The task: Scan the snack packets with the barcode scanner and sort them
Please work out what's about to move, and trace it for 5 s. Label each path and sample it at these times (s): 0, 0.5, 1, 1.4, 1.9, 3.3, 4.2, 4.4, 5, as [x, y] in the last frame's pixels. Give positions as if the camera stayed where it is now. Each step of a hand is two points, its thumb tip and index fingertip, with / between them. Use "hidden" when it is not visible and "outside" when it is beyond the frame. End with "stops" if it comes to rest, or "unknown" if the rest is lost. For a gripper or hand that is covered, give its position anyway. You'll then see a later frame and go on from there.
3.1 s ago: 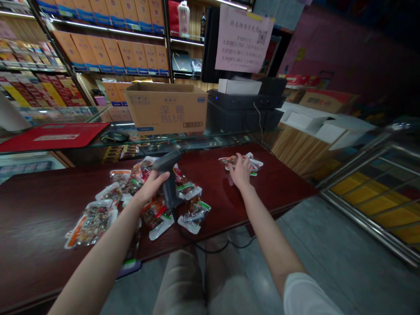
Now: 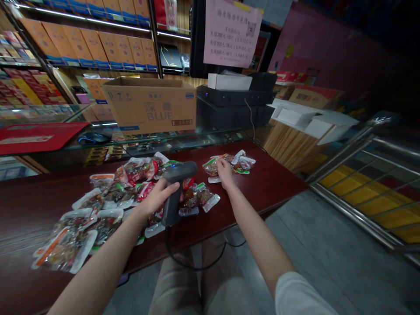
black barcode scanner: [175, 186] [177, 187] [177, 185] [165, 177] [166, 178] [182, 178] [168, 182] [174, 182] [172, 182]
green-trimmed snack packet: [213, 168] [212, 168] [213, 167] [237, 160] [235, 163] hidden hidden hidden hidden
green-trimmed snack packet: [207, 198] [207, 198] [207, 198] [207, 198] [206, 198] [231, 161] [230, 168] [230, 168] hidden
clear brown snack packet: [189, 204] [189, 204] [189, 204] [189, 204] [189, 204] [189, 204] [195, 192] [203, 186] [219, 177]
left hand: [182, 183]/[179, 188] [184, 184]/[182, 191] [183, 180]/[183, 191] [169, 171]/[172, 179] [171, 173]/[172, 183] [184, 168]/[191, 178] [167, 169]/[175, 186] [173, 173]/[181, 184] [171, 175]/[180, 183]
right hand: [217, 158]/[216, 165] [218, 157]/[216, 162] [220, 158]/[217, 162] [233, 159]/[236, 153] [207, 203]/[213, 193] [225, 166]/[233, 156] [197, 194]/[200, 188] [205, 191]/[208, 179] [221, 179]/[225, 173]

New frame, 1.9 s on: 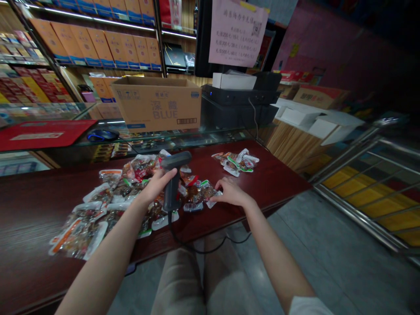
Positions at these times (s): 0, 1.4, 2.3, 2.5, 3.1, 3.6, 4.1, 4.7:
black barcode scanner: [173, 174] [188, 174] [174, 178] [180, 178] [179, 178] [179, 181] [187, 186] [189, 188]
green-trimmed snack packet: [210, 194] [235, 159] [234, 166] [234, 166] hidden hidden hidden hidden
clear brown snack packet: [193, 200] [193, 200] [200, 188] [207, 183] [222, 175] [224, 169] [231, 168] [230, 169]
left hand: [178, 169]/[178, 179] [190, 164]/[196, 174] [174, 165]/[180, 182] [179, 169]/[186, 181] [178, 170]/[186, 180] [179, 172]/[187, 182] [190, 179]/[192, 194] [194, 182]/[197, 189]
right hand: [211, 200]/[216, 190] [229, 164]/[236, 154] [201, 191]/[204, 185] [209, 188]/[211, 176] [225, 176]/[229, 171] [228, 175]/[232, 170] [230, 172]/[236, 164] [231, 171]/[235, 164]

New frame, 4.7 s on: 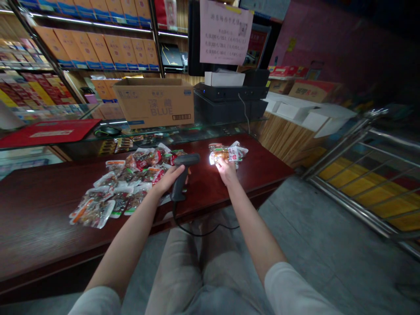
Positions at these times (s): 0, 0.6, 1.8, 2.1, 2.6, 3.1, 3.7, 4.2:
black barcode scanner: [182, 171] [166, 163] [169, 165] [172, 167] [169, 162] [166, 161] stops
red snack packet: [187, 158] [187, 158] [205, 153] [202, 153] [219, 150] [211, 149] [215, 147] [218, 145]
left hand: [185, 165]/[189, 173] [167, 154]/[173, 167] [171, 156]/[176, 168] [177, 158]/[179, 171] [169, 154]/[177, 163] [165, 152]/[175, 163] stops
right hand: [220, 158]/[224, 153] [228, 151]/[240, 141] [214, 149]/[213, 150] [210, 151]/[210, 149] [226, 147]/[225, 144] [214, 159]/[216, 148] [207, 151]/[208, 140] [192, 160]/[193, 153]

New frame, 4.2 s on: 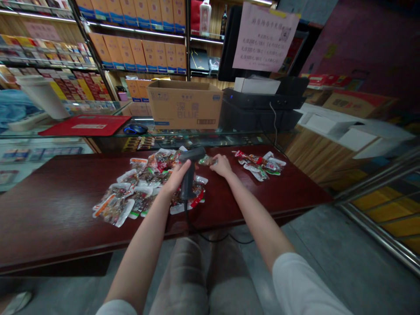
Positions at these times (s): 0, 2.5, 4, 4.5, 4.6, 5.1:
black barcode scanner: [189, 168] [178, 164] [184, 165] [185, 166] stops
green-trimmed snack packet: [207, 161] [211, 157] [253, 162] [245, 168] [245, 168] hidden
clear brown snack packet: hidden hidden [200, 166] [200, 166] [199, 164] [234, 153]
left hand: [191, 160]/[199, 169] [179, 153]/[188, 161] [185, 154]/[191, 166] unknown
right hand: [212, 167]/[213, 160] [217, 155]/[217, 152] [258, 158]/[260, 153] [203, 167]/[206, 158] [197, 170]/[202, 162] [236, 158]/[238, 154]

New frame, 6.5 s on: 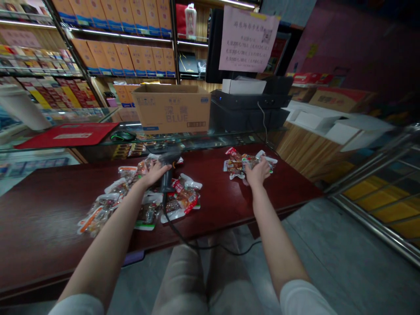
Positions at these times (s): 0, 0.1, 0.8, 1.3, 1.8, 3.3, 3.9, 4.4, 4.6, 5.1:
black barcode scanner: [168, 168] [169, 167] [176, 170] [183, 176] [189, 182] [190, 177] [191, 182] [193, 181] [182, 176] [171, 173]
green-trimmed snack packet: [190, 184] [190, 184] [190, 184] [225, 162] [223, 162] [233, 168] hidden hidden hidden hidden
red snack packet: [189, 201] [189, 201] [189, 201] [189, 201] [189, 201] [212, 184] [231, 173] [231, 172] [241, 163] [242, 161]
left hand: [171, 166]/[171, 162] [172, 166]/[172, 163] [178, 168]/[178, 169] [188, 170]/[192, 178] [192, 173]/[198, 183] [193, 164]/[197, 173] [194, 172]/[200, 181] [195, 174]/[202, 182] [184, 166]/[188, 176] [169, 163]/[178, 174]
right hand: [247, 164]/[260, 157] [246, 164]/[258, 158] [205, 184]/[206, 180] [232, 160]/[236, 163] [231, 162]/[236, 163] [212, 182]/[220, 173] [230, 173]/[236, 167] [232, 172]/[234, 166] [243, 162]/[251, 153] [227, 167]/[230, 158]

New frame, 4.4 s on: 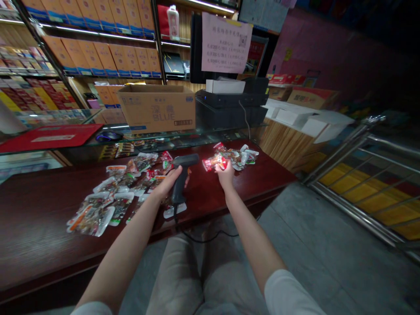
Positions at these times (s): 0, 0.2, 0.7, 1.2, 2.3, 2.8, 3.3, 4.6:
black barcode scanner: [181, 173] [171, 169] [160, 168] [152, 167] [182, 168] [155, 169] [147, 170] [158, 175]
red snack packet: [215, 163] [224, 155] [225, 153] [228, 153] [228, 153] [228, 153] [228, 153] hidden
green-trimmed snack packet: hidden hidden [173, 180] [176, 178] [220, 155] [214, 158] [217, 162] hidden
green-trimmed snack packet: hidden hidden [173, 164] [173, 164] [173, 164] [173, 164] [178, 156] [219, 157]
left hand: [182, 166]/[190, 174] [172, 159]/[177, 170] [158, 158]/[167, 168] [151, 158]/[161, 169] [184, 158]/[189, 168] [158, 156]/[162, 170] [148, 163]/[156, 173] [159, 167]/[169, 176]
right hand: [218, 164]/[220, 160] [228, 155]/[235, 146] [213, 161]/[216, 152] [185, 178]/[188, 173] [224, 154]/[229, 152] [203, 161]/[202, 155] [181, 160]/[189, 159] [224, 157]/[232, 150]

